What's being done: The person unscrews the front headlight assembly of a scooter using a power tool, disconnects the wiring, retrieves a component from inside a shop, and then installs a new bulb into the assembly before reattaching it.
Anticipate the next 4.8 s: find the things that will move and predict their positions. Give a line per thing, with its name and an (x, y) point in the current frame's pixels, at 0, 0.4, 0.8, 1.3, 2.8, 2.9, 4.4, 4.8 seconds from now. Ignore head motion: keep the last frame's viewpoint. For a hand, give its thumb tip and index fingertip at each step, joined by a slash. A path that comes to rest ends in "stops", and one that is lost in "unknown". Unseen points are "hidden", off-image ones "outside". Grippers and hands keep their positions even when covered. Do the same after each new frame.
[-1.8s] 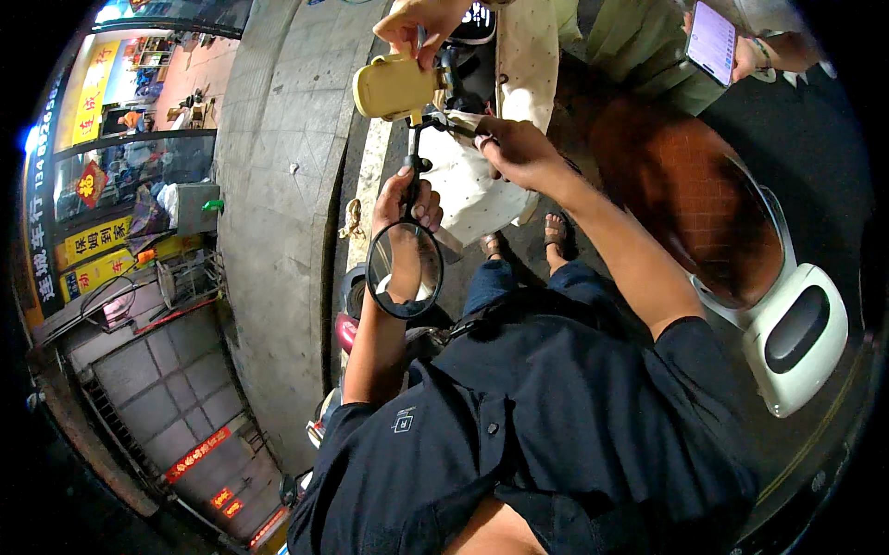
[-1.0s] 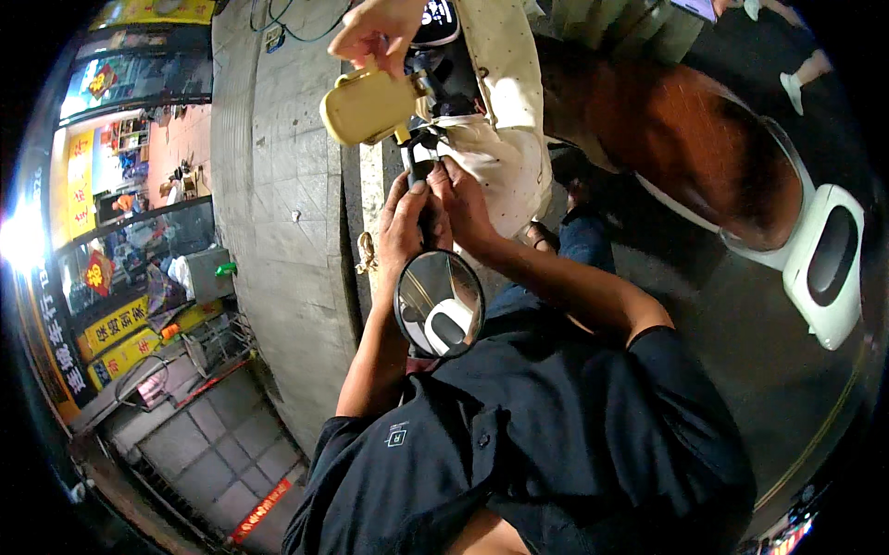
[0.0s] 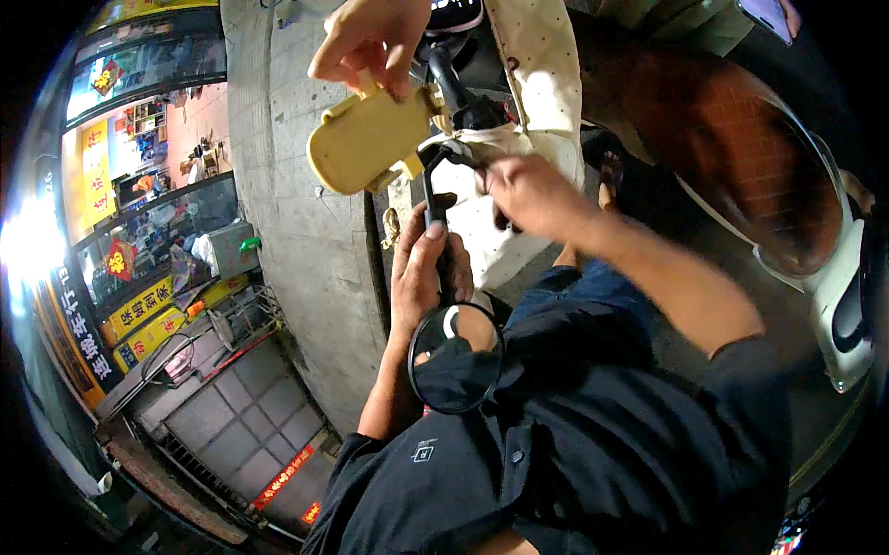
silver open-end wrench: (467, 161) (474, 214) (477, 149) (471, 170) (483, 145) (483, 143) (445, 88) (499, 132)
right hand: (482, 176)/(488, 190) (486, 221)/(498, 225) (499, 155)/(510, 159) (480, 184)/(495, 194) (493, 139)/(490, 136) (497, 135)/(492, 133) (437, 52)/(437, 54) (538, 116)/(521, 125)

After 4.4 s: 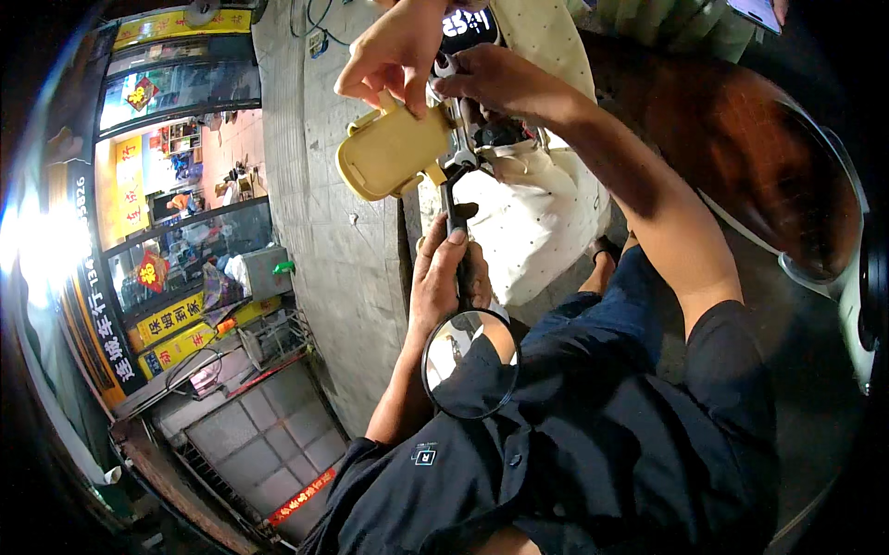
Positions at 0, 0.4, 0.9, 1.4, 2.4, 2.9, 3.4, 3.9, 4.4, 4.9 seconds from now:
silver open-end wrench: (456, 114) (507, 151) (530, 117) (466, 122) (481, 139) (502, 145) (518, 149) (543, 128) (540, 121) (532, 141)
round black rearview mirror: (471, 364) (471, 366) (469, 366) (472, 365) (468, 371) (477, 373) (515, 325) (538, 275) (534, 276) (536, 290)
left hand: (458, 232)/(470, 215) (455, 234)/(467, 216) (453, 236)/(464, 219) (456, 235)/(469, 216) (447, 239)/(462, 218) (449, 239)/(468, 220) (481, 246)/(515, 247) (484, 220)/(528, 238) (477, 215)/(529, 248) (495, 231)/(531, 244)
right hand: (444, 80)/(446, 83) (542, 133)/(528, 144) (495, 59)/(485, 66) (460, 96)/(467, 105) (491, 107)/(490, 109) (528, 126)/(519, 127) (549, 154)/(546, 154) (562, 127)/(560, 131) (559, 118)/(560, 124) (555, 139)/(553, 140)

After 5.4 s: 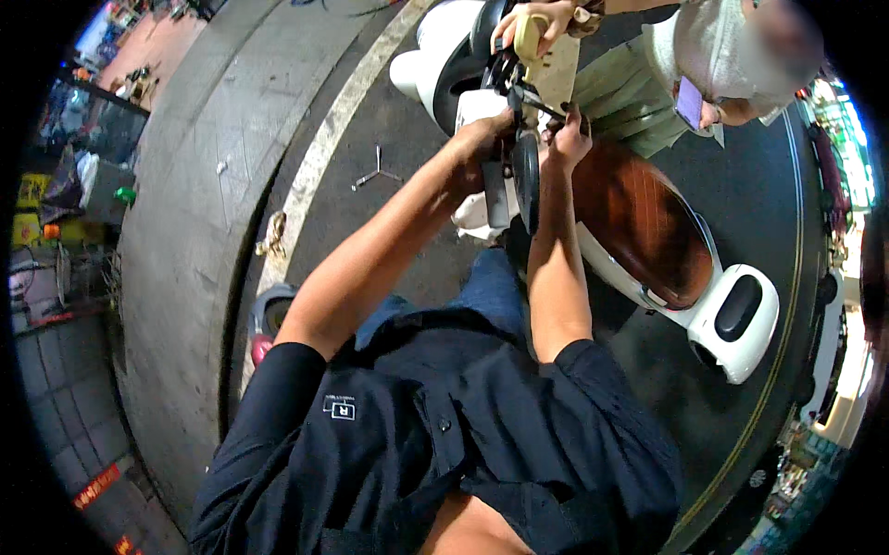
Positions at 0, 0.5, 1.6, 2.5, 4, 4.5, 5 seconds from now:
silver open-end wrench: (547, 110) (530, 109) (525, 118) (519, 130) (520, 116) hidden hidden
small white bulb box: (495, 194) (478, 206) hidden hidden hidden (375, 249) (255, 266)
round black rearview mirror: (526, 180) (512, 199) (495, 191) (505, 195) (512, 195) (545, 201) (545, 201)
left hand: (513, 111)/(524, 129) (513, 115)/(516, 148) (498, 112)/(502, 134) (501, 114)/(507, 134) (513, 123)/(510, 157) (395, 167)/(407, 184) (221, 223)/(230, 222)
right hand: (569, 102)/(563, 101) (602, 108)/(581, 125) (556, 128)/(546, 128) (556, 143)/(543, 128) (582, 138)/(561, 159) (560, 148)/(558, 149) (529, 299)/(537, 294)

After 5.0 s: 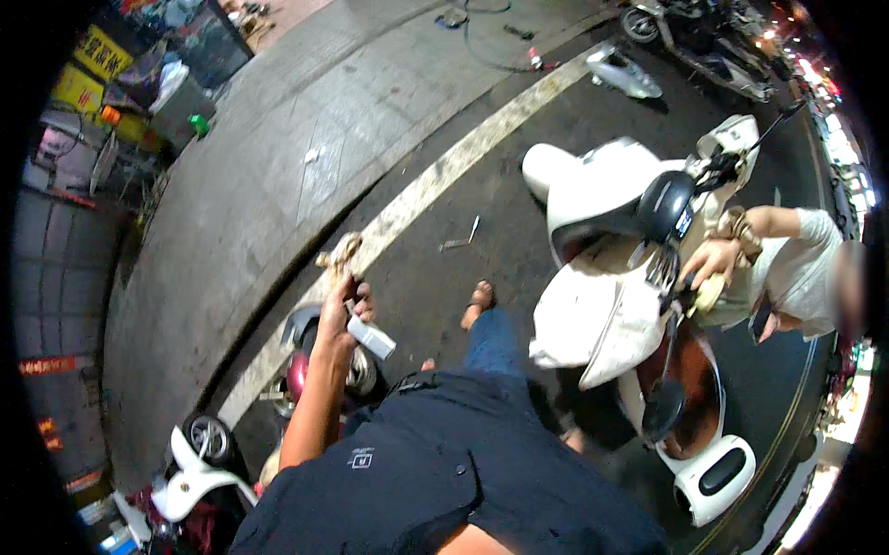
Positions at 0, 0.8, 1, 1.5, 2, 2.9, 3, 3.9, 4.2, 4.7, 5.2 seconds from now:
silver open-end wrench: hidden (535, 214) (545, 209) (533, 110) hidden hidden hidden hidden hidden hidden hidden
small white bulb box: (371, 337) (332, 159) (329, 137) (358, 83) (405, 33) outside outside outside outside outside outside
left hand: (343, 272)/(355, 277) (300, 210)/(296, 224) (338, 106)/(338, 117) (366, 61)/(366, 68) (394, 18)/(398, 22) outside outside outside outside outside outside
right hand: (568, 418)/(575, 415) (543, 219)/(540, 223) (547, 216)/(543, 221) (540, 114)/(539, 118) (518, 15)/(517, 19) outside outside outside outside outside outside

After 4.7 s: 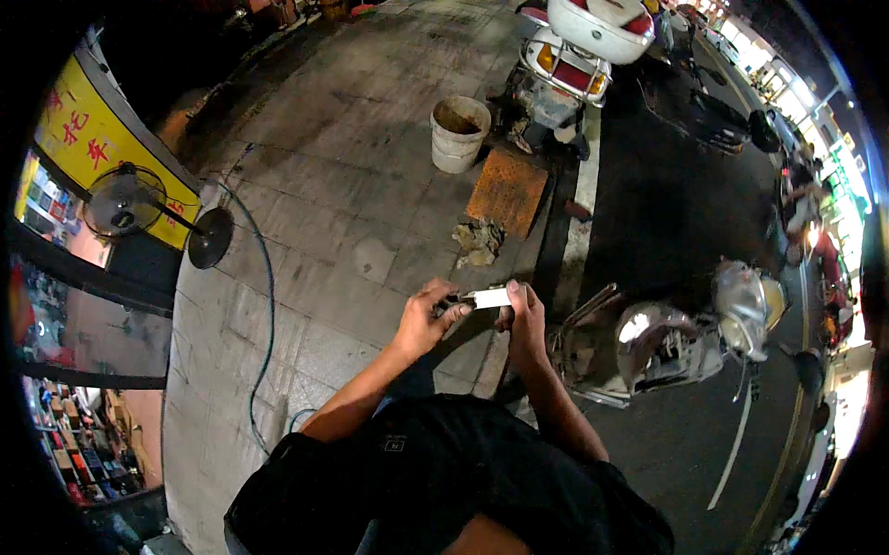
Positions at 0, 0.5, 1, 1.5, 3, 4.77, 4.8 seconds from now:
small white bulb box: (493, 297) (482, 167) (479, 119) hidden hidden hidden hidden
headlight bulb: hidden (428, 169) (371, 129) (385, 59) (510, 396) (616, 423) (618, 418)
left hand: (465, 308)/(453, 292) (410, 181)/(401, 171) (357, 136)/(357, 137) (374, 65)/(375, 66) (518, 379)/(523, 378) (623, 347)/(624, 361) (623, 347)/(624, 362)
right hand: (516, 280)/(510, 297) (507, 156)/(499, 172) (488, 109)/(498, 118) (424, 59)/(424, 65) (502, 415)/(492, 407) (620, 431)/(612, 433) (622, 427)/(613, 429)

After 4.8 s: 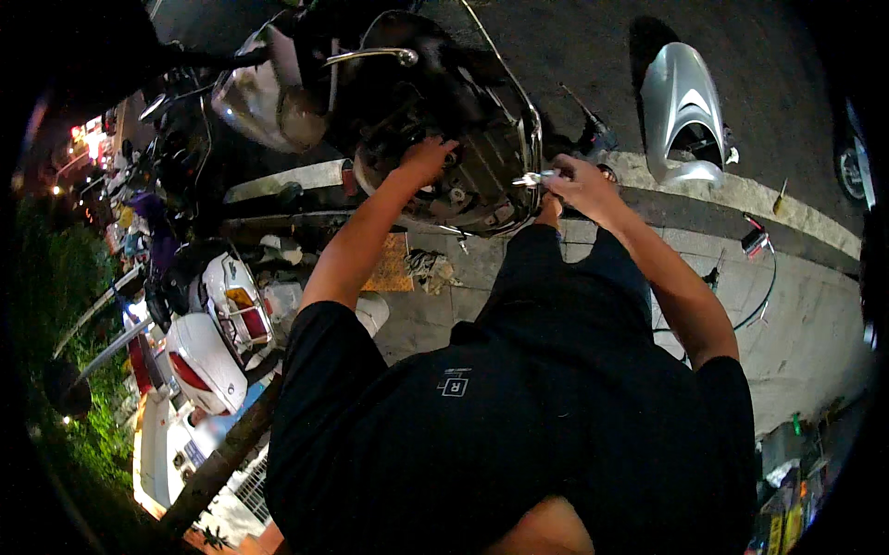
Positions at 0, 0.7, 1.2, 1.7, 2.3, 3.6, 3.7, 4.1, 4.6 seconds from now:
headlight bulb: (533, 179) (468, 147) (462, 139) (463, 141) (464, 133) (464, 130) (463, 130) (467, 134) (468, 136)
round headlight bulb socket: (451, 157) (437, 135) (447, 139) (449, 136) (452, 133) stops
left hand: (434, 167)/(454, 145) (442, 146)/(427, 127) (456, 151)/(438, 128) (455, 150)/(443, 127) (463, 150)/(444, 123) stops
right hand: (544, 183)/(557, 160) (473, 155)/(494, 132) (473, 143)/(484, 128) (471, 139)/(468, 130) (472, 137)/(471, 116) (461, 130)/(487, 131) (463, 131)/(489, 133) (476, 145)/(480, 132) (476, 146)/(481, 133)

